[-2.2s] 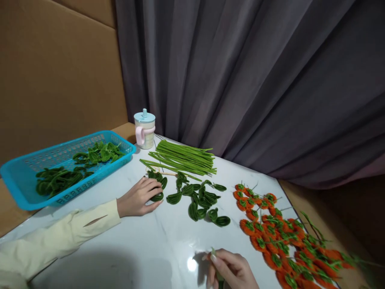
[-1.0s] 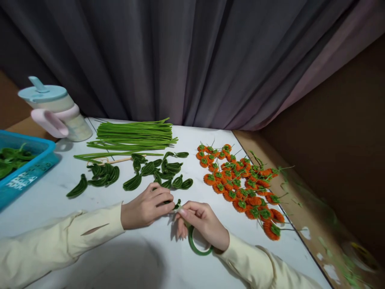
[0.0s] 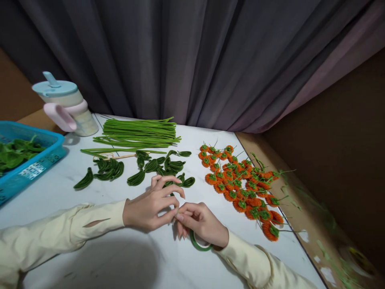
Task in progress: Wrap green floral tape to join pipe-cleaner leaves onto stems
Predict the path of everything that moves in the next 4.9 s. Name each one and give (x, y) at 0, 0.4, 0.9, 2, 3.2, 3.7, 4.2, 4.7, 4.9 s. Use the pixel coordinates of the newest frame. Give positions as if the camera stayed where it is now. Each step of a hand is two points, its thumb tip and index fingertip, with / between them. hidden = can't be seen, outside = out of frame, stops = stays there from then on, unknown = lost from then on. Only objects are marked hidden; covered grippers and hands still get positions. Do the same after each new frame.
dark green pipe-cleaner leaf: (170, 195) (172, 198) (166, 202) (168, 200) (173, 205) stops
left hand: (175, 208)/(177, 211) (175, 207)/(176, 215) (179, 203)/(184, 202) (174, 211)/(168, 199) (168, 205)/(173, 208) (172, 208)/(179, 205) (164, 203)/(178, 203) (168, 198)/(177, 202) (172, 198)/(175, 203)
right hand: (178, 214)/(176, 223) (177, 216)/(180, 228) (179, 213)/(180, 222) (183, 204)/(177, 212) (179, 205)/(181, 211) stops

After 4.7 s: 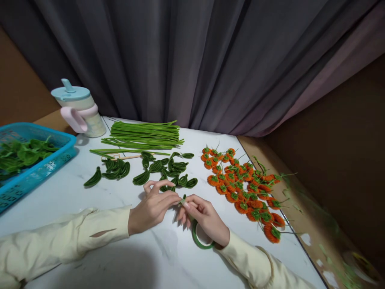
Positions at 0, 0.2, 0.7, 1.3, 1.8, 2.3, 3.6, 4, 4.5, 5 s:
left hand: (172, 197)/(181, 201) (176, 197)/(179, 202) (179, 198)/(182, 204) (176, 201)/(178, 200) (178, 203)/(182, 201) (174, 203)/(182, 203) (176, 205)/(180, 203) (177, 207)/(183, 203) (178, 208)/(182, 205) (171, 203)/(182, 206)
right hand: (186, 201)/(182, 208) (185, 202)/(183, 209) (186, 205)/(188, 205) (189, 201)/(188, 206) (187, 203)/(187, 208) (186, 203)/(186, 208) (187, 206)/(188, 201) (186, 208)/(186, 201) (186, 207)/(187, 206) (185, 208)/(187, 206)

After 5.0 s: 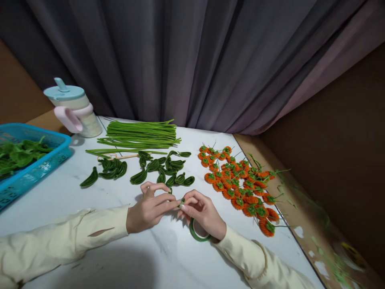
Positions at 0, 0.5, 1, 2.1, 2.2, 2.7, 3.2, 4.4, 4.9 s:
dark green pipe-cleaner leaf: (177, 206) (178, 206) (178, 206) (178, 204) (179, 204) (174, 201) (176, 205) (177, 209) (176, 216)
left hand: (168, 201)/(179, 204) (165, 202)/(177, 206) (169, 204)/(178, 206) (173, 202)/(179, 204) (176, 200)/(180, 205) (178, 200)/(179, 203) (179, 202)/(179, 204) (185, 201)/(184, 205) (182, 204)/(183, 204)
right hand: (182, 205)/(184, 203) (181, 209)/(183, 202) (182, 208)/(184, 204) (183, 206)/(184, 207) (184, 205)/(184, 206) (184, 204)/(185, 200) (183, 207)/(185, 205) (191, 206)/(184, 204) (188, 205)/(183, 207)

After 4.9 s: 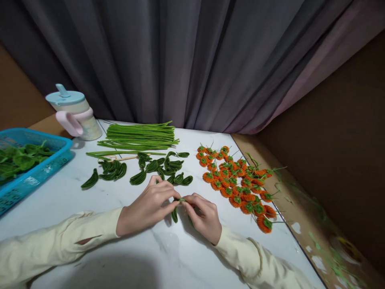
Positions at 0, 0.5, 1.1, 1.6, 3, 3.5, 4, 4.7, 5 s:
dark green pipe-cleaner leaf: (174, 214) (172, 213) (176, 196) (176, 204) (169, 223) (172, 214) (175, 206) (170, 207) (172, 209)
left hand: (180, 201)/(181, 202) (176, 211)/(179, 210) (177, 179)/(178, 198) (176, 203)/(178, 209) (177, 216)/(177, 217) (179, 222)/(186, 206) (163, 198)/(173, 207) (175, 209)/(173, 215) (177, 213)/(174, 212)
right hand: (186, 203)/(181, 204) (182, 206)/(181, 210) (183, 207)/(182, 211) (183, 207)/(183, 209) (188, 212)/(176, 213) (185, 203)/(180, 208) (180, 204)/(176, 209) (185, 212)/(177, 217) (180, 212)/(178, 218)

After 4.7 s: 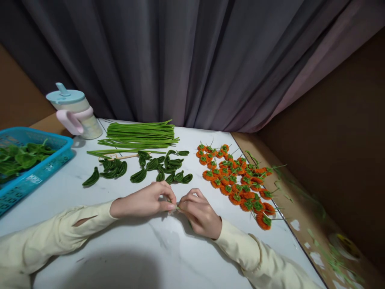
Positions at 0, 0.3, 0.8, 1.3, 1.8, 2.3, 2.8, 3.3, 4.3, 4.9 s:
green floral tape roll: (192, 224) (191, 225) (192, 225) (195, 225) (195, 227) (198, 223) (199, 224) (201, 224) (203, 226) (204, 226)
dark green pipe-cleaner leaf: (170, 204) (172, 207) (167, 210) (162, 215) (163, 216) (166, 214) (169, 224) (169, 233) (168, 235) (169, 238)
left hand: (175, 206)/(172, 212) (177, 210)/(173, 209) (176, 200)/(174, 210) (178, 198)/(169, 213) (182, 212)/(171, 216) (180, 203)/(171, 212) (177, 208)/(169, 216) (177, 215)/(170, 222) (176, 217)/(168, 225) (175, 218)/(169, 225)
right hand: (185, 209)/(177, 214) (180, 209)/(177, 215) (180, 208)/(174, 210) (179, 206)/(174, 207) (177, 210)/(173, 216) (176, 208)/(175, 211) (174, 213)/(179, 219) (177, 218)/(185, 225) stops

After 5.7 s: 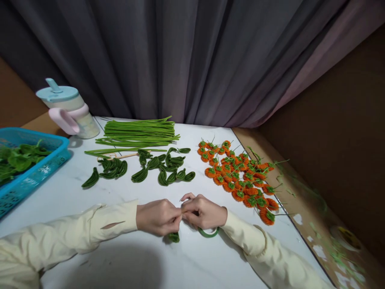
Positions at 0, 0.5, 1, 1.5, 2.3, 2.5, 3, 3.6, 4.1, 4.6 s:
dark green pipe-cleaner leaf: (174, 236) (173, 237) (170, 229) (172, 231) (176, 227) (170, 206) (178, 197) (184, 204) stops
left hand: (179, 218)/(170, 225) (177, 221)/(170, 226) (174, 213)/(166, 218) (175, 210)/(170, 217) (175, 205)/(169, 211) (172, 190)/(166, 199) (182, 186)/(187, 185) (178, 194)/(186, 196) (183, 189)/(187, 190) (181, 191)/(184, 190)
right hand: (183, 215)/(185, 225) (182, 217)/(189, 226) (182, 213)/(187, 222) (182, 210)/(190, 223) (182, 209)/(189, 222) (180, 212)/(180, 224) (182, 202)/(179, 210) (187, 200)/(192, 214) stops

